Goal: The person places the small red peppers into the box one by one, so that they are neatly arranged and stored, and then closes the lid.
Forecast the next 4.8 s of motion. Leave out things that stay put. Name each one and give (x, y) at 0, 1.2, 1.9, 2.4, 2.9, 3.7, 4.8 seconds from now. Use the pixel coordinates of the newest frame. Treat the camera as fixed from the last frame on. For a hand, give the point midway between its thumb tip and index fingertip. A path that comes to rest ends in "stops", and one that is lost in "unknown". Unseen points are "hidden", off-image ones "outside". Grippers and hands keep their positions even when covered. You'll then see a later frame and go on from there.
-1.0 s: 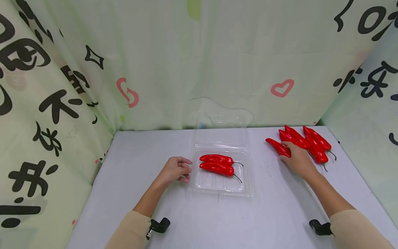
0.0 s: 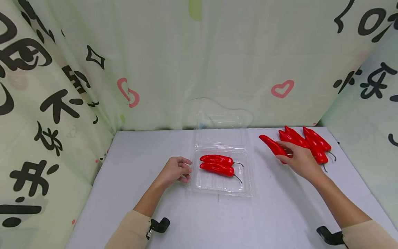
slender red pepper: (273, 145) (251, 149) (233, 156) (224, 164) (217, 168) (216, 174) (216, 177)
right hand: (283, 151) (263, 153) (245, 159) (236, 166) (230, 168) (228, 175) (228, 178)

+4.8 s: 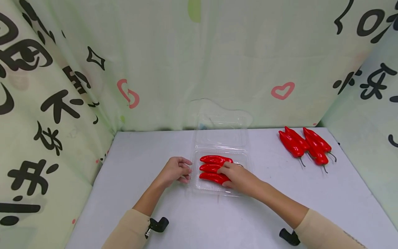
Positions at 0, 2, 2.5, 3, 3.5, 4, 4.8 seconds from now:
right hand: (228, 179) (229, 178) (229, 178) (230, 178) (244, 167) (262, 157) (292, 146)

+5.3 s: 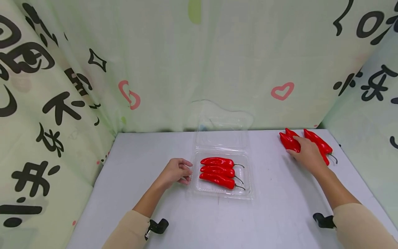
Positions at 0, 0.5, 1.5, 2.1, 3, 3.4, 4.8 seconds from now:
long red pepper: (291, 145) (290, 145) (286, 145) (284, 145) (284, 145) (284, 147) (269, 146)
right hand: (297, 146) (298, 147) (295, 149) (292, 149) (293, 148) (292, 150) (277, 150)

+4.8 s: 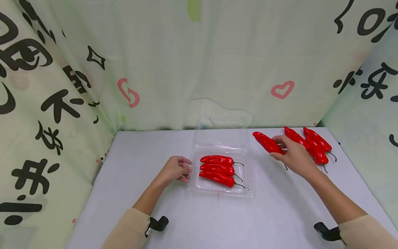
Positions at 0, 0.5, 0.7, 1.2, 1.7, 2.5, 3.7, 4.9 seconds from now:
long red pepper: (269, 144) (256, 146) (251, 148) (233, 155) (224, 166) (215, 178) (214, 183) (214, 185)
right hand: (277, 148) (266, 151) (261, 152) (245, 159) (234, 168) (226, 179) (225, 184) (229, 184)

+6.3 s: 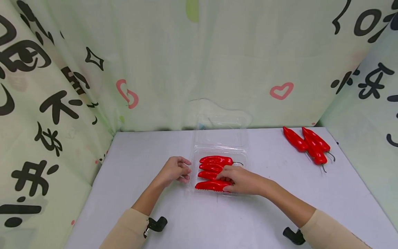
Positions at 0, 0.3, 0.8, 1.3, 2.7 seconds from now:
right hand: (228, 185) (228, 184) (237, 172) (255, 159) (293, 137)

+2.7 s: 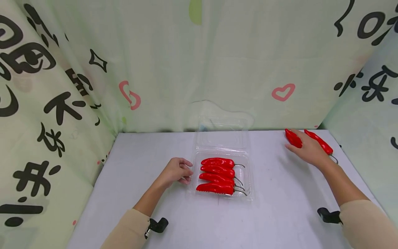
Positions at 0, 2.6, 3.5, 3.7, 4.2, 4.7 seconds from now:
plump red pepper: (296, 140) (292, 142) (292, 142) (291, 144) (285, 145) (277, 145)
right hand: (295, 140) (302, 146) (302, 147) (301, 149) (295, 150) (285, 150)

